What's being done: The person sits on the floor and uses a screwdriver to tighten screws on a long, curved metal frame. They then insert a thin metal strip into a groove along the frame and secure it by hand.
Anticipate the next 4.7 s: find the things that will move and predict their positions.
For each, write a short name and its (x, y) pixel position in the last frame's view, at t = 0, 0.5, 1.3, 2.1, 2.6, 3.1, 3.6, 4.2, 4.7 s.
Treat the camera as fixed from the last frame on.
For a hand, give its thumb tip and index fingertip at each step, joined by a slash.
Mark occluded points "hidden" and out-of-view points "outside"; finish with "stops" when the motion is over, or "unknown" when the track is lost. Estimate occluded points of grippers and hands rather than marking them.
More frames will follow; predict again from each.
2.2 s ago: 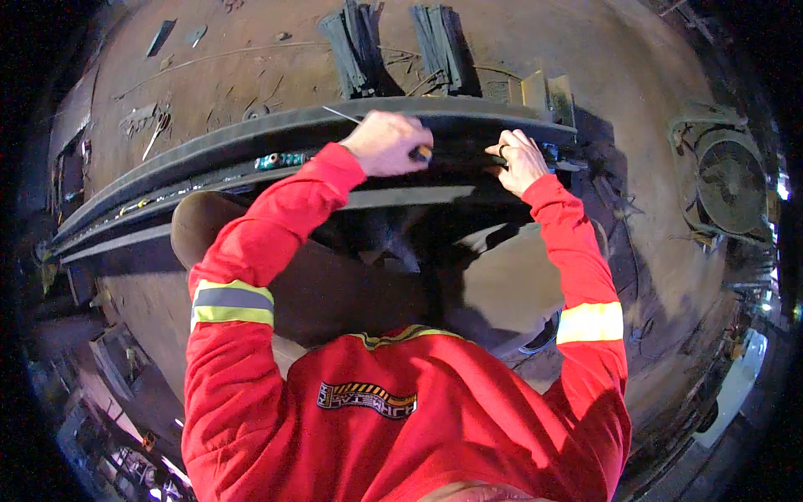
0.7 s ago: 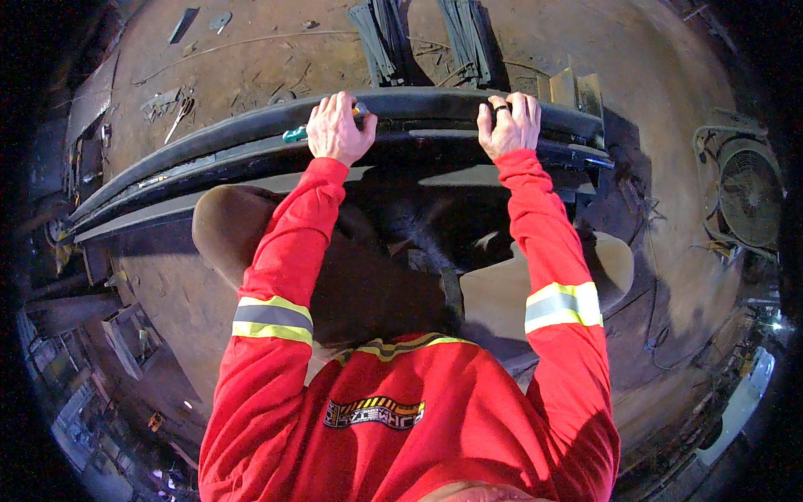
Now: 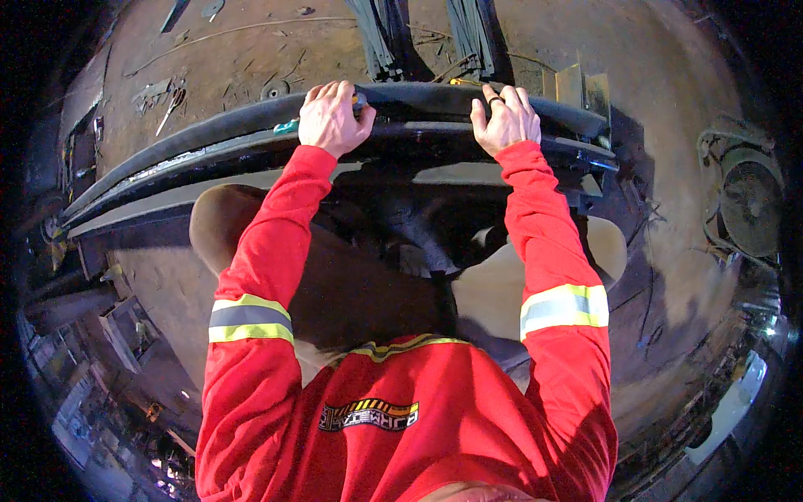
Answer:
yellow and black screwdriver: (358, 100) (364, 75) (368, 68) (353, 68) (329, 72) (251, 100) (267, 132) stops
long curved metal frame section: (389, 99) (386, 101) (380, 98) (347, 96) stops
left hand: (366, 105)/(352, 90) (371, 81)/(352, 79) (375, 75)/(361, 70) (361, 69)/(348, 63) (339, 51)/(320, 54) (237, 96)/(238, 94) (253, 138)/(264, 119) (288, 107)/(286, 99) (306, 81)/(305, 79)
right hand: (476, 102)/(489, 89) (471, 79)/(486, 80) (471, 71)/(482, 68) (566, 352)/(577, 342) (546, 364)/(558, 350) (280, 304)/(280, 265) (339, 121)/(344, 115) (338, 122)/(350, 117) (377, 137)/(380, 113)

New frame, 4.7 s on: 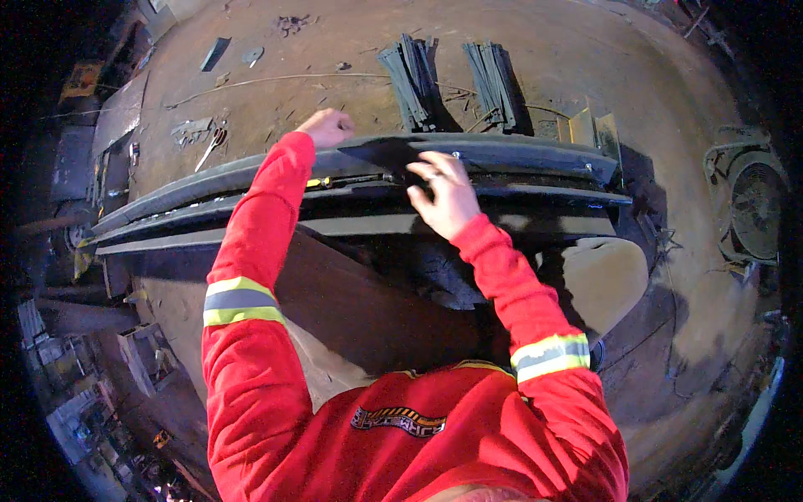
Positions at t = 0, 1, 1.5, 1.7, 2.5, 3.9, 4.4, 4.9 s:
blue-handled screwdriver: hidden hidden hidden (325, 118) (526, 86) (571, 142) (584, 151) (589, 158)
left hand: (351, 135)/(349, 133) (345, 153)/(338, 157) (342, 135)/(335, 147) (335, 109)/(322, 120) (527, 99)/(520, 76) (565, 143)/(574, 134) (575, 151)/(587, 144) (580, 155)/(593, 149)
right hand: (423, 188)/(425, 166) (545, 177)/(581, 194) (549, 173)/(582, 193) (556, 171)/(575, 186) (571, 169)/(574, 181) (564, 190)/(581, 199) (565, 201)/(582, 206) (561, 199)/(584, 207)

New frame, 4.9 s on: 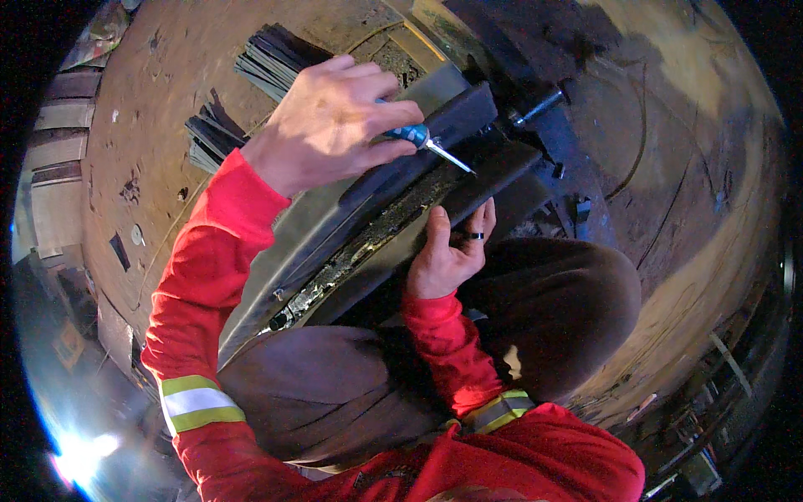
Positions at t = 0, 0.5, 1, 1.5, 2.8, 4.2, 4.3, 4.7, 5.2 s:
blue-handled screwdriver: (415, 136) (420, 135) (408, 128) (412, 133) (435, 145) (414, 140) (407, 134) (415, 133) (264, 50)
left hand: (397, 145)/(410, 116) (404, 146)/(411, 115) (405, 144)/(398, 115) (408, 150)/(404, 117) (425, 155)/(441, 111) (436, 178)/(464, 163) (434, 173)/(457, 161) (436, 170)/(451, 158) (253, 60)/(259, 48)
right hand: (432, 211)/(477, 186) (427, 213)/(476, 187) (433, 211)/(476, 186) (423, 212)/(474, 185) (418, 209)/(478, 182) (407, 209)/(467, 184) (408, 209)/(468, 185) (409, 214)/(467, 188) (407, 207)/(471, 187)

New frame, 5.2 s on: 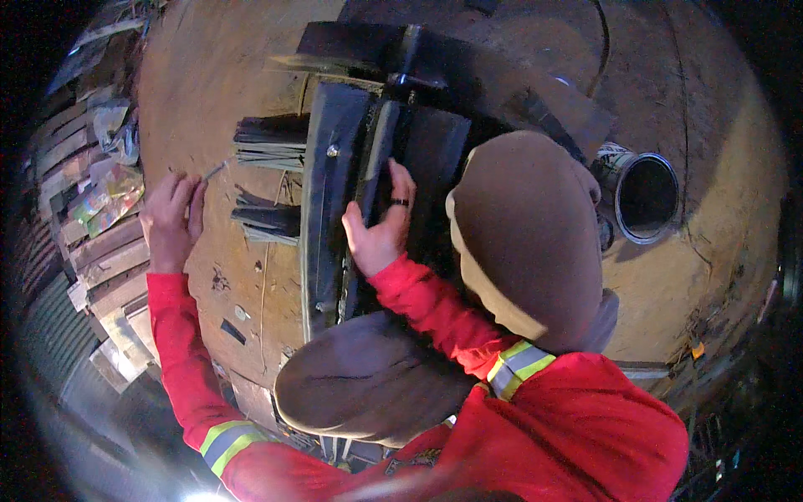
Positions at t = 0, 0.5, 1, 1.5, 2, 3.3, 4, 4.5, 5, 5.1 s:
blue-handled screwdriver: (201, 179) (262, 390) (269, 385) (277, 380) (285, 374) (286, 359) (318, 343) (319, 320) stops
left hand: (200, 188)/(197, 182) (263, 385)/(261, 382) (349, 432)/(345, 429) (294, 420)/(296, 419) (292, 373)/(283, 363) (292, 358)/(283, 347) (322, 351)/(317, 338) (322, 323)/(314, 318) (321, 318)/(310, 313) (321, 318)/(311, 312)
right hand: (355, 205)/(393, 159) (381, 155)/(383, 149) (373, 141)/(375, 153) (362, 298)/(377, 304) (383, 331)/(367, 322) (370, 292)/(354, 290) (371, 303)/(358, 303) stops

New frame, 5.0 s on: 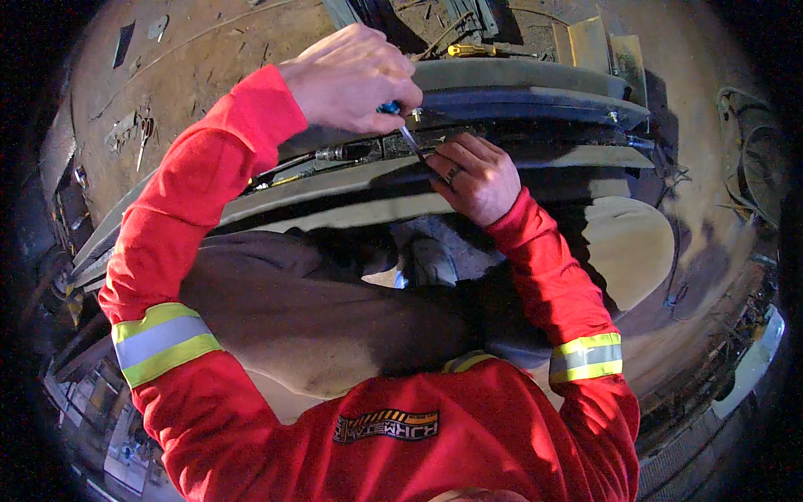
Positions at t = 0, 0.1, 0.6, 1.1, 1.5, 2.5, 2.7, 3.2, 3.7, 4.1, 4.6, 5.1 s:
blue-handled screwdriver: (393, 110) (396, 111) (416, 121) (415, 109) (422, 135) (410, 124) (413, 121) (403, 102) (406, 107) (414, 106) (407, 89) (397, 89)
left hand: (395, 120)/(391, 102) (397, 122)/(397, 102) (408, 122)/(414, 107) (409, 127)/(412, 103) (417, 132)/(430, 103) (404, 135)/(408, 97) (410, 137)/(419, 97) (405, 133)/(411, 97) (403, 129)/(413, 101) (416, 107)/(439, 70) (411, 62)/(409, 35) (408, 52)/(365, 50)
right hand: (442, 182)/(432, 161) (441, 182)/(433, 162) (436, 181)/(436, 170) (440, 182)/(437, 172) (439, 178)/(442, 169) (433, 163)/(430, 154) (432, 162)/(428, 151) (425, 158)/(423, 149) (426, 157)/(424, 149) (428, 156)/(423, 144) (411, 171)/(422, 165) (400, 179)/(406, 194)

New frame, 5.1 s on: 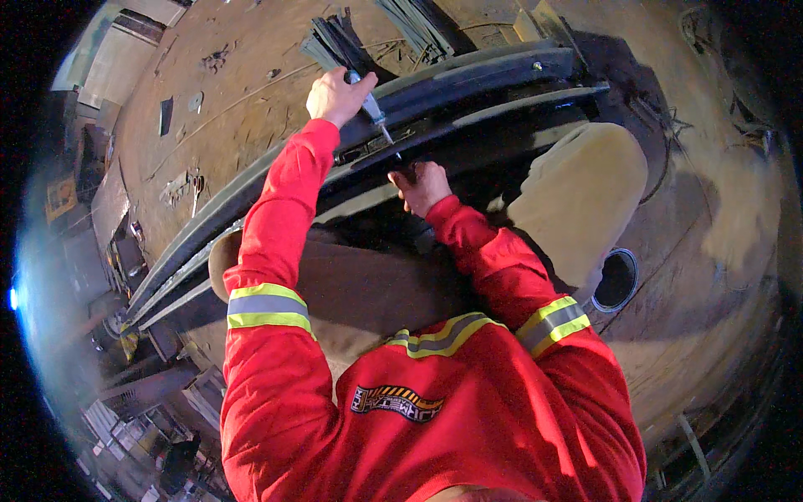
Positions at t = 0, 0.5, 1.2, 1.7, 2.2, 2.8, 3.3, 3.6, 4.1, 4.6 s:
blue-handled screwdriver: (371, 107) (377, 102) (372, 93) (360, 91) (288, 35) (286, 189) (283, 189) hidden hidden hidden
left hand: (373, 80)/(346, 87) (384, 83)/(367, 78) (390, 113)/(378, 88) (381, 95)/(364, 97) (306, 51)/(296, 53) (266, 199)/(269, 185) (294, 150)/(293, 143) (334, 83)/(334, 79) (348, 87)/(333, 88) (300, 85)/(302, 84)
right hand: (394, 176)/(403, 189) (392, 159)/(395, 165) (391, 160)/(389, 164) (391, 157)/(394, 159) (393, 164)/(392, 161) (405, 166)/(400, 151) (406, 174)/(404, 160) (396, 189)/(391, 189) (392, 203)/(387, 201) (363, 210)/(359, 206)

